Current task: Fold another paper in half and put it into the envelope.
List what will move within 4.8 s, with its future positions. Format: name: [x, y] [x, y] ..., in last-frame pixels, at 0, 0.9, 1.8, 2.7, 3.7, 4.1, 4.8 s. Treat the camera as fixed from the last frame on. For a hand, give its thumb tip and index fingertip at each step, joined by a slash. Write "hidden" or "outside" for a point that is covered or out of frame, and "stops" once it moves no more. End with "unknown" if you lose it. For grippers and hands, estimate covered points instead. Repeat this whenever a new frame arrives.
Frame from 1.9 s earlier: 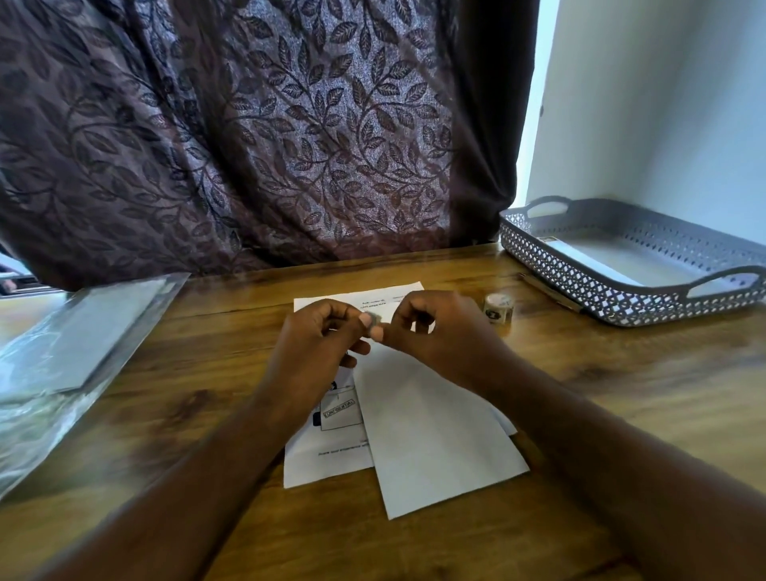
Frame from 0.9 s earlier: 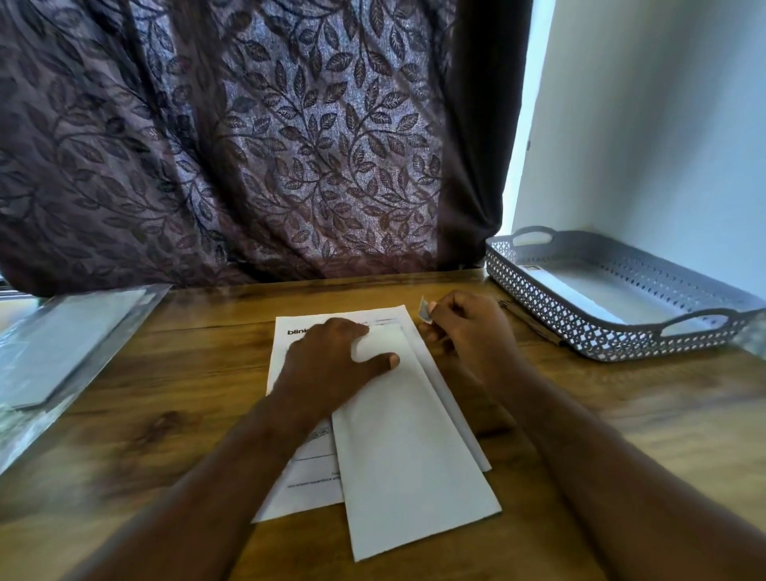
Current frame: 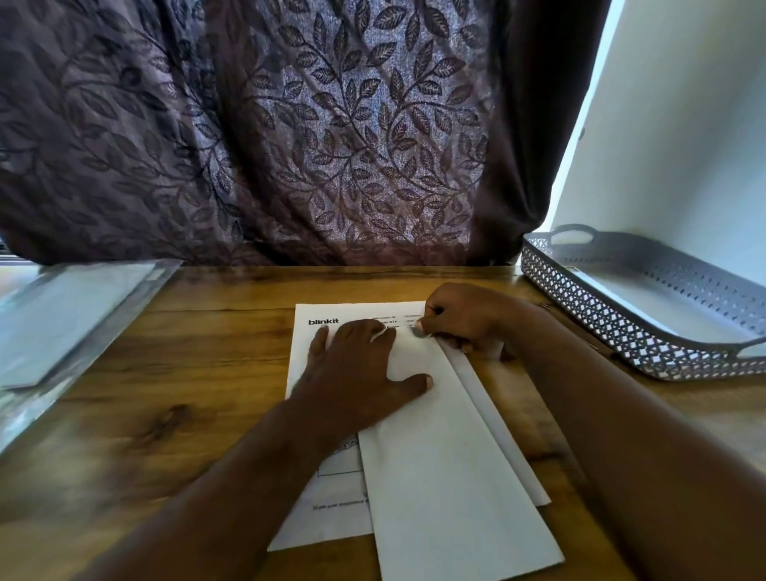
left hand: [428, 374]/[394, 327] [419, 356]/[411, 328] [420, 356]/[416, 329] [416, 358]/[406, 332] [422, 359]/[408, 340] [406, 338]/[397, 314] [400, 338]/[385, 307]
right hand: [416, 321]/[438, 336] [415, 329]/[437, 334] [415, 325]/[435, 329] [402, 313]/[439, 315] [438, 333]/[435, 322] [444, 336]/[450, 350] [434, 353]/[452, 361]

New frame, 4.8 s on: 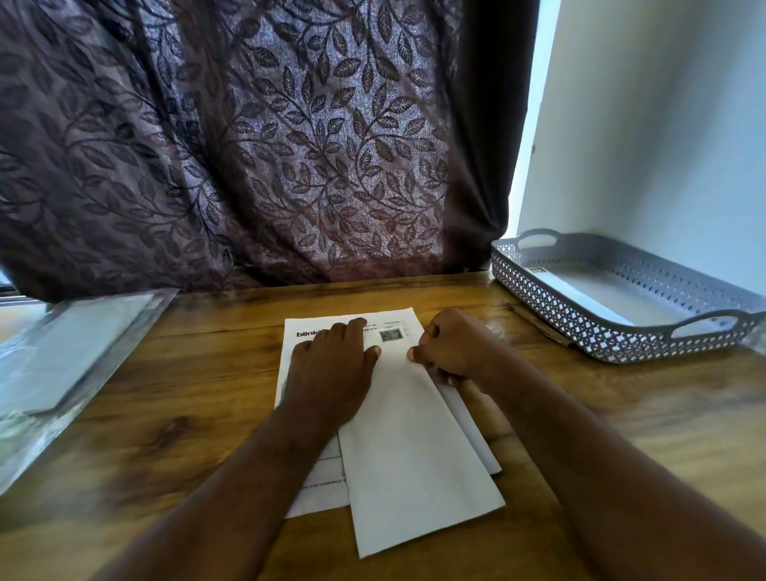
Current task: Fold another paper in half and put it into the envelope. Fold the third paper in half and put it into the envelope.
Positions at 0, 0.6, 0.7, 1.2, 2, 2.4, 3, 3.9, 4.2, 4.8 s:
small stamp sticker: [391, 334] [384, 315] [390, 310] [407, 260] [356, 232] [567, 191] [558, 262] [541, 267] stops
white envelope: [409, 436] [414, 424] [420, 416] [421, 360] [407, 300] [615, 250] [602, 289] [573, 293] stops
printed blinkit paper sheet: [328, 458] [328, 458] [328, 458] [328, 458] [328, 458] [328, 458] [328, 458] [328, 458] [328, 458] [380, 395]
left hand: [375, 343]/[362, 316] [373, 336]/[357, 312] [367, 333]/[351, 311] [381, 329]/[376, 318] [384, 329]/[381, 318] [527, 388]/[540, 387] [639, 378]/[632, 354] [637, 376]/[636, 352] [600, 352]/[612, 345] [292, 345]/[269, 330]
right hand: [406, 354]/[424, 360] [404, 352]/[418, 354] [411, 347]/[424, 356] [422, 297]/[434, 321] [490, 316]/[488, 316] [699, 287]/[687, 284] [650, 285]/[650, 282] [622, 284]/[617, 286] [571, 255]/[571, 277] [385, 343]/[393, 329]

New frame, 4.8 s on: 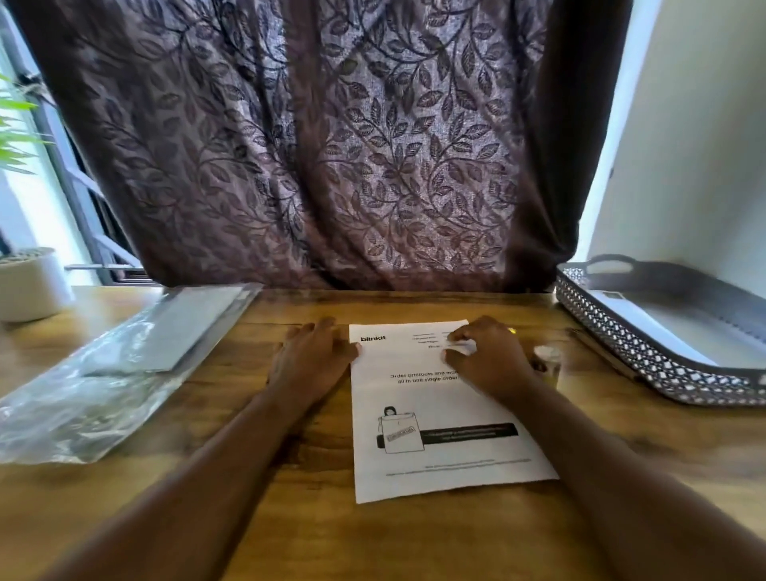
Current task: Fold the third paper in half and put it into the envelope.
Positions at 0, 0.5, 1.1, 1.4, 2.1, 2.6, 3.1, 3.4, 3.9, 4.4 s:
printed blinkit paper sheet: [433, 398] [425, 401] [415, 398] [417, 403] [420, 394] [414, 405] [437, 418] [433, 431] [410, 419] [386, 410]
left hand: [357, 343]/[338, 328] [357, 331]/[344, 322] [339, 320]/[343, 311] [342, 318]/[344, 310] [344, 334]/[356, 329] [359, 337]/[364, 327] [393, 339]/[398, 343] [396, 344]/[401, 347] [371, 341]/[376, 343] [390, 323]/[390, 312]
right hand: [441, 352]/[450, 340] [418, 364]/[441, 343] [467, 338]/[476, 321] [466, 342]/[463, 336] [483, 331]/[467, 331] [464, 344]/[460, 332] [430, 329]/[429, 323] [418, 346]/[421, 353] [463, 353]/[466, 360] [451, 335]/[451, 337]

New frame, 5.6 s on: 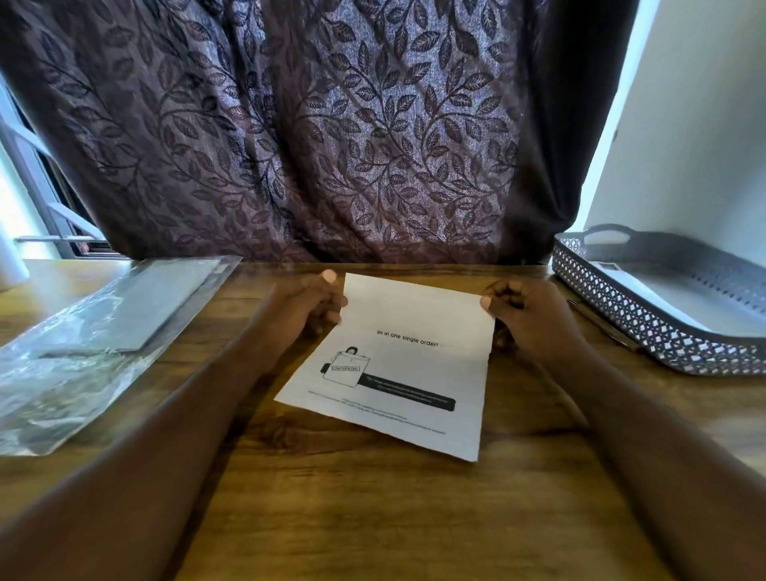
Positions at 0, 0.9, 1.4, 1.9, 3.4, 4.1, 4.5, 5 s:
left hand: [332, 279]/[337, 301] [343, 305]/[349, 297] [332, 308]/[342, 290] [349, 315]/[352, 308] [357, 305]/[367, 300] [370, 308]/[375, 311] [341, 307]/[344, 312] [336, 302]/[334, 306]
right hand: [484, 297]/[483, 303] [471, 307]/[467, 296] [473, 314]/[462, 301] [458, 328]/[452, 321] [452, 313]/[451, 314] [450, 308]/[455, 311] [470, 302]/[474, 308] [471, 305]/[471, 306]

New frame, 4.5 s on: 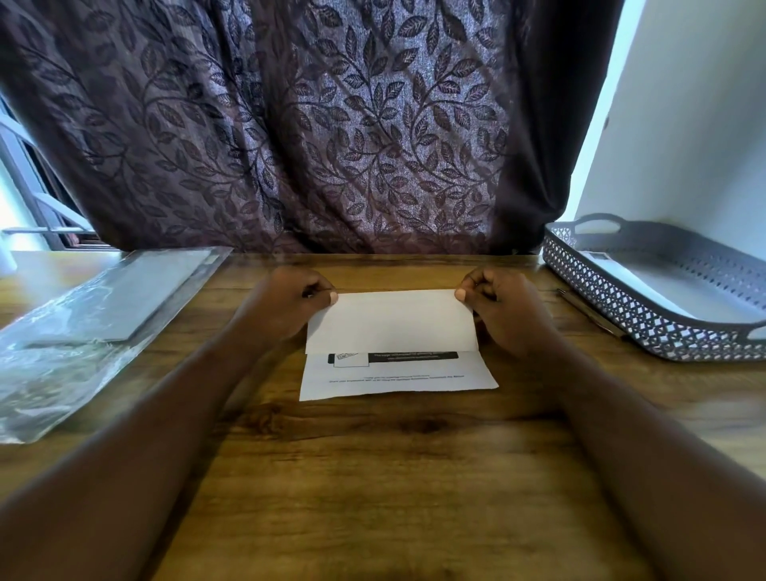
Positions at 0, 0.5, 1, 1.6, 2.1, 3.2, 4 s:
printed blinkit paper sheet: [395, 341] [395, 337] [387, 313] [387, 284] [403, 277] [413, 277] [336, 261]
left hand: [330, 296]/[333, 302] [325, 291]/[323, 295] [328, 294]/[338, 283] [309, 257]/[334, 270] [355, 296]/[359, 287] [371, 301]/[372, 284] [403, 286]/[407, 276]
right hand: [458, 291]/[463, 297] [460, 293]/[460, 295] [476, 280]/[458, 282] [441, 292]/[437, 281] [464, 272]/[457, 272] [467, 265]/[455, 264] [402, 292]/[392, 307]

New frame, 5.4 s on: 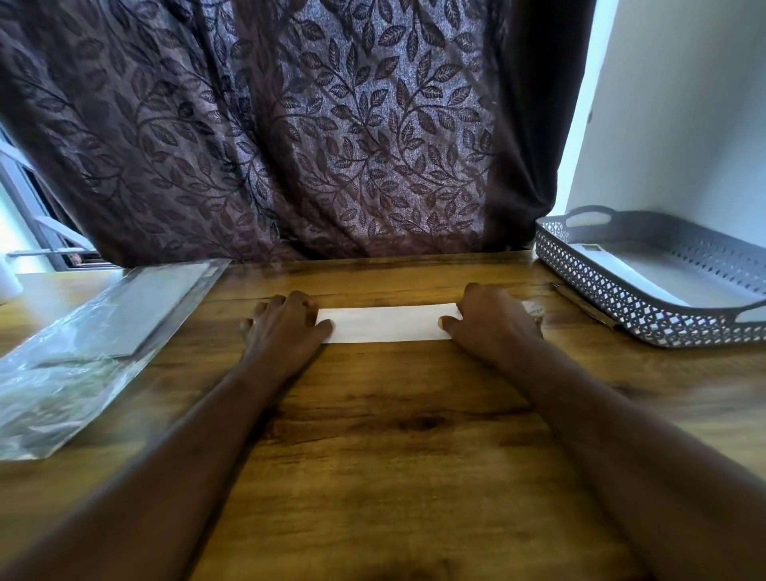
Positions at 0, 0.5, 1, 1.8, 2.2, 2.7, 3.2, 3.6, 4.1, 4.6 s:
printed blinkit paper sheet: [387, 323] [424, 313] stops
plain white envelope: hidden hidden hidden [35, 331] [35, 331] [37, 323] [36, 331] outside outside [175, 245]
left hand: [332, 321]/[313, 307] [321, 357]/[299, 329] [8, 447]/outside outside outside outside outside outside outside [5, 378]/[2, 352]
right hand: [442, 315]/[466, 306] [346, 344]/[351, 337] [69, 429]/[52, 417] outside/[14, 393] [12, 405]/[35, 389] [10, 368]/[26, 351] [6, 355]/[4, 352] outside outside [227, 108]/[241, 105]

